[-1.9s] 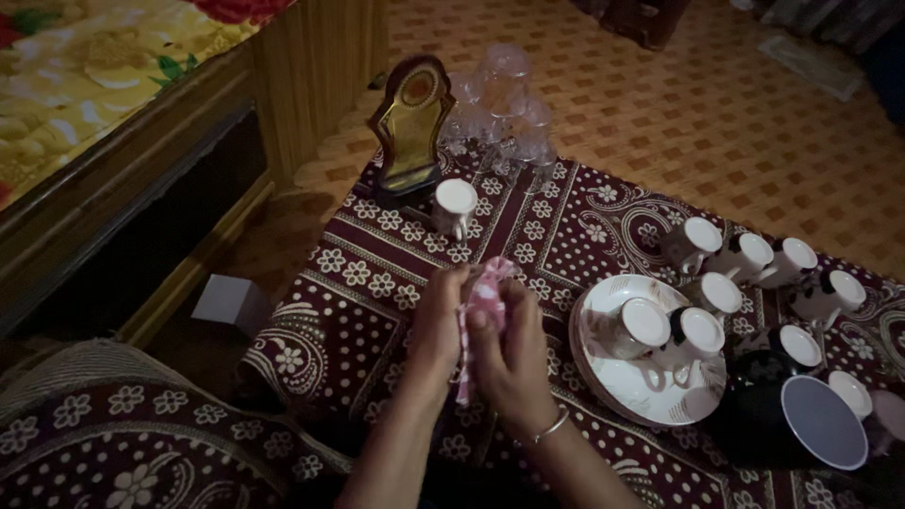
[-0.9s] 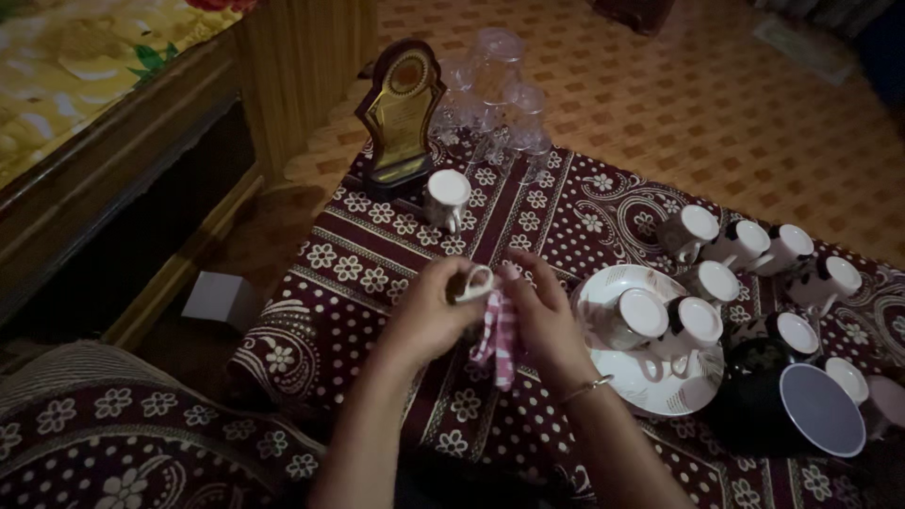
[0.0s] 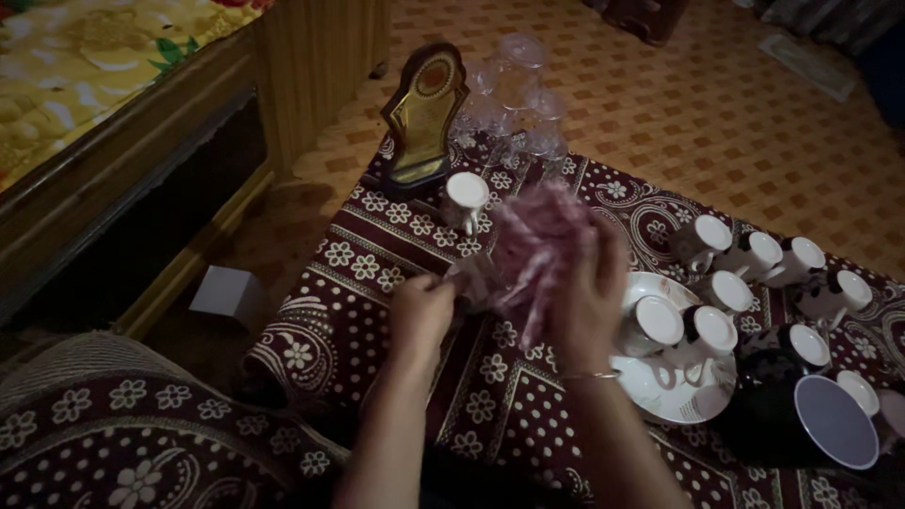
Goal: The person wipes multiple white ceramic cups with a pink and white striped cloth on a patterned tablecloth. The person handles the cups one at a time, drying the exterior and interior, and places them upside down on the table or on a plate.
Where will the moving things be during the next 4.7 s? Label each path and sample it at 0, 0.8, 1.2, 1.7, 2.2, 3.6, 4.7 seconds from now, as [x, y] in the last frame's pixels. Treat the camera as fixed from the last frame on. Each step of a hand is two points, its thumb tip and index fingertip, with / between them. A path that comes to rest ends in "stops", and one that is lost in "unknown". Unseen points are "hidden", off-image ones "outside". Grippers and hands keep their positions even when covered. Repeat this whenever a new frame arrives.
white patterned ceramic cup: [477, 280] [463, 280] [467, 274] [530, 283] [458, 234] [523, 282] [634, 349]
pink and white striped cloth: [536, 254] [463, 259] [469, 253] [546, 288] [531, 308] [539, 295] [659, 329]
left hand: [455, 281]/[459, 292] [463, 291]/[465, 293] [459, 292]/[464, 291] [501, 290]/[499, 291] [446, 244]/[441, 265] [503, 285]/[491, 308] [611, 354]/[575, 361]
right hand: [570, 242]/[576, 222] [472, 295]/[477, 268] [468, 283]/[478, 249] [533, 249]/[514, 228] [600, 288]/[531, 280] [552, 240]/[511, 230] [676, 289]/[644, 297]

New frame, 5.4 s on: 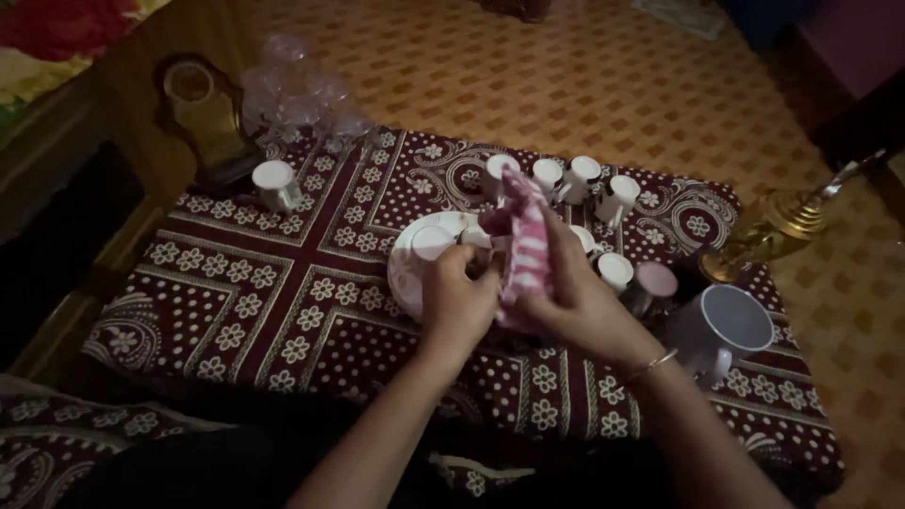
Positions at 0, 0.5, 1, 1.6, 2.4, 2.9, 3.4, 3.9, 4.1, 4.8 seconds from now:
white patterned ceramic cup: [502, 257] [545, 252] [566, 243] [559, 239] [569, 242] [581, 247] [578, 248] [550, 256] stops
pink and white striped cloth: [526, 252] [569, 245] [611, 228] [581, 219] [604, 218] [626, 219] [607, 230] [574, 234] [587, 236] [567, 236]
left hand: [497, 267]/[496, 268] [530, 253]/[543, 253] [556, 248]/[543, 262] [551, 241]/[548, 247] [557, 247]/[557, 237] [560, 229]/[564, 243] [561, 229]/[568, 247] [533, 248]/[530, 242] [541, 240]/[548, 245] [529, 246]/[524, 238]
right hand: [512, 289]/[531, 192] [575, 228]/[573, 209] [652, 189]/[604, 211] [594, 211]/[604, 187] [592, 229]/[635, 185] [615, 218]/[611, 194] [622, 216]/[584, 212] [570, 243]/[586, 214] [600, 224]/[573, 208] [561, 239]/[569, 209]

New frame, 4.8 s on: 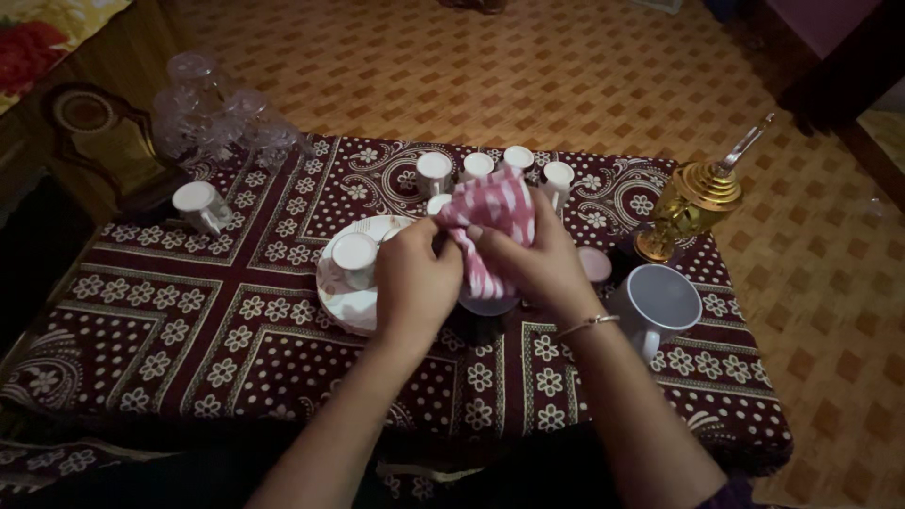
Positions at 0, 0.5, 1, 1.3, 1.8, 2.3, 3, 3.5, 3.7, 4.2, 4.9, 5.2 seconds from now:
white patterned ceramic cup: [474, 246] [474, 250] [473, 251] [483, 244] [512, 223] [488, 231] [451, 240] [431, 250] [460, 252] [495, 246] [482, 254] [511, 243]
pink and white striped cloth: [489, 223] [491, 227] [491, 228] [512, 217] [558, 229] [524, 239] [501, 230] [461, 254] [480, 269] [515, 244] [508, 246] [533, 241]
left hand: [455, 237]/[451, 229] [457, 242]/[454, 237] [456, 253]/[448, 251] [461, 238]/[470, 241] [480, 239]/[471, 222] [452, 232]/[454, 210] [428, 204]/[455, 215] [442, 210]/[465, 214] [465, 220]/[461, 231] [487, 212]/[489, 214] [492, 216]/[486, 240] [507, 208]/[509, 193]
right hand: [477, 228]/[494, 195] [483, 237]/[498, 202] [476, 245]/[508, 194] [523, 196]/[514, 185] [550, 209]/[504, 211] [515, 207]/[482, 220] [483, 240]/[517, 198] [480, 270]/[473, 207] [471, 285]/[455, 218] [490, 237]/[490, 236] [496, 254]/[509, 243] [502, 241]/[507, 232]

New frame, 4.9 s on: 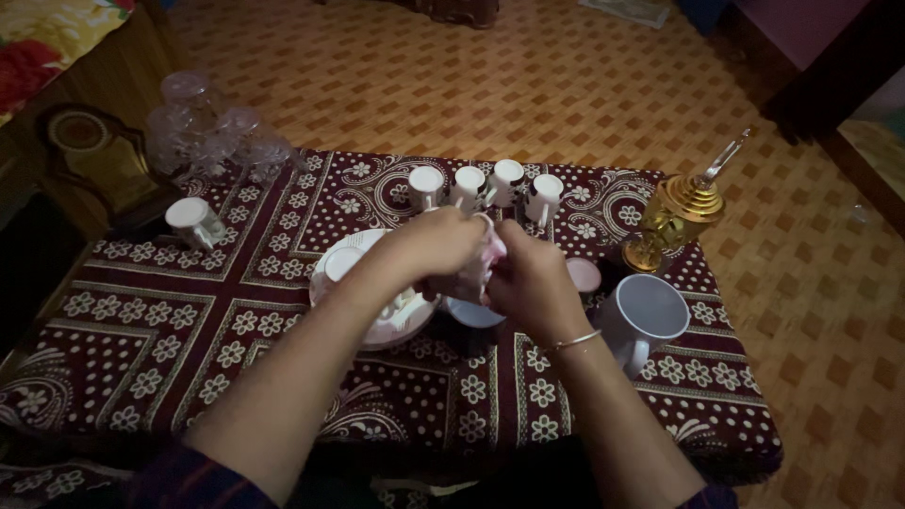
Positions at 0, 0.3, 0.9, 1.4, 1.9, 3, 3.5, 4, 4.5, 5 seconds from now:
white patterned ceramic cup: [468, 264] [494, 253] [523, 206] [552, 207] [505, 206] [528, 208] [495, 228] [480, 235] [523, 255] [481, 239]
pink and white striped cloth: [492, 256] [516, 251] [560, 213] [544, 259] [538, 206] [568, 214] [528, 232] [505, 241] [538, 258] [506, 245]
left hand: [477, 226]/[472, 250] [489, 220]/[492, 204] [501, 197]/[485, 198] [510, 229]/[507, 200] [484, 243]/[487, 261] [485, 204]/[490, 213] [496, 208]/[493, 199] [483, 186]/[500, 206] [525, 204]/[519, 207] [487, 213]/[484, 237]
right hand: [480, 265]/[493, 253] [486, 251]/[491, 243] [543, 219]/[564, 202] [557, 199]/[528, 198] [535, 215]/[545, 186] [533, 211]/[539, 175] [499, 227]/[512, 201] [497, 252]/[502, 205] [496, 245]/[483, 240] [494, 244]/[506, 194]

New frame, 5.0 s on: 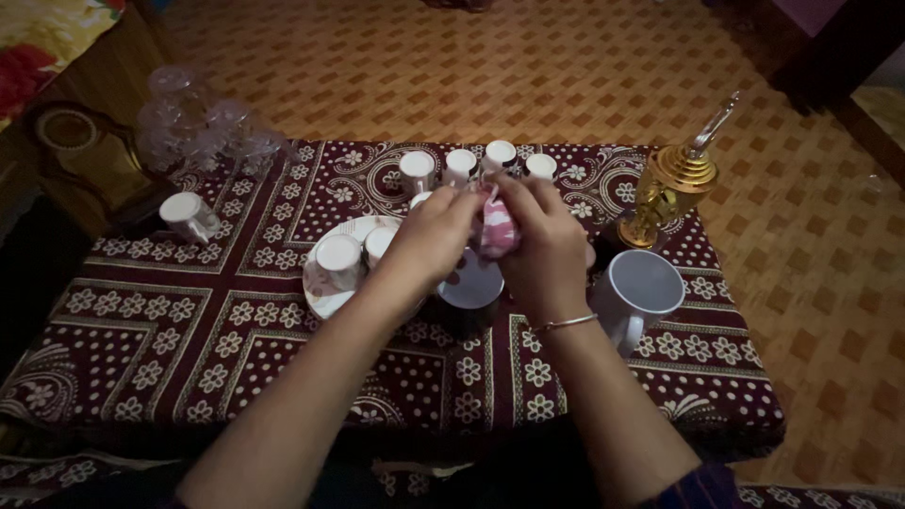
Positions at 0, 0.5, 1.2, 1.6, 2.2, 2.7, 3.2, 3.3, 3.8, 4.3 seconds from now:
white patterned ceramic cup: [474, 221] [497, 212] [463, 211] [478, 223] [424, 262] [285, 283] [227, 292] [217, 288] stops
pink and white striped cloth: [496, 225] [538, 210] [485, 207] [506, 238] [449, 256] [315, 297] [225, 305] [239, 298] [251, 255] [167, 267]
left hand: [478, 194]/[476, 219] [475, 234]/[471, 197] [454, 228]/[455, 237] [449, 237]/[445, 213] [412, 248]/[425, 243] [267, 272]/[287, 273] [213, 278]/[218, 287] [199, 271]/[200, 276] [215, 309]/[186, 274] [215, 299]/[223, 292]
right hand: [485, 225]/[494, 173] [530, 198]/[516, 172] [466, 225]/[470, 177] [490, 231]/[478, 193] [436, 276]/[439, 252] [372, 292]/[372, 280] [233, 323]/[245, 296] [255, 320]/[268, 300] [297, 250]/[298, 253] [194, 281]/[205, 261]

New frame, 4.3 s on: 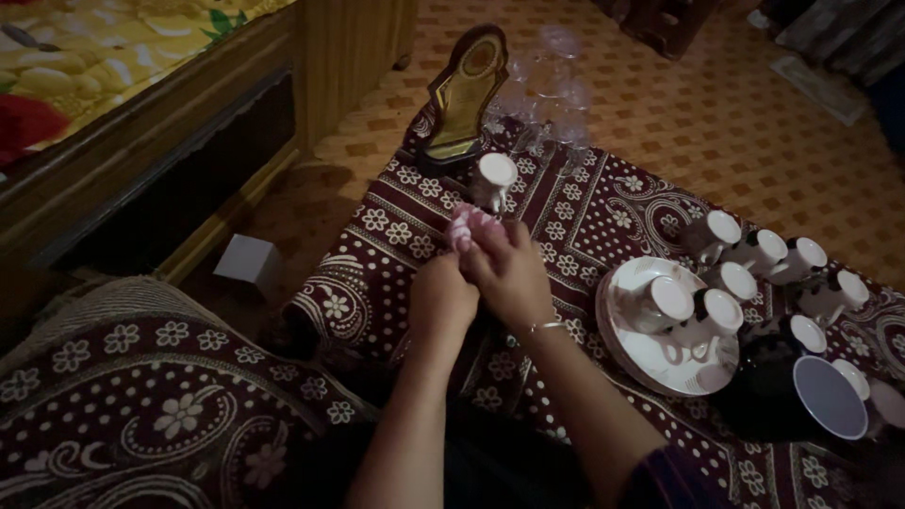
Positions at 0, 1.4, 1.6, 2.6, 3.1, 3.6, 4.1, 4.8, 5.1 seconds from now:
white patterned ceramic cup: [472, 257] [532, 271] [547, 258] [556, 199] [535, 181] stops
pink and white striped cloth: [474, 232] [550, 267] [567, 284] [507, 313] stops
left hand: [468, 273]/[469, 268] [508, 272]/[519, 286] [509, 265]/[523, 273] [519, 240]/[498, 213] [496, 225]/[479, 212] [497, 228]/[485, 221] stops
right hand: [469, 251]/[475, 233] [540, 226]/[512, 247] [558, 229]/[524, 239] [550, 195]/[582, 178] [522, 187]/[562, 168] [519, 182]/[553, 169] [489, 201]/[550, 158] [500, 205]/[539, 195] [504, 205]/[534, 191]

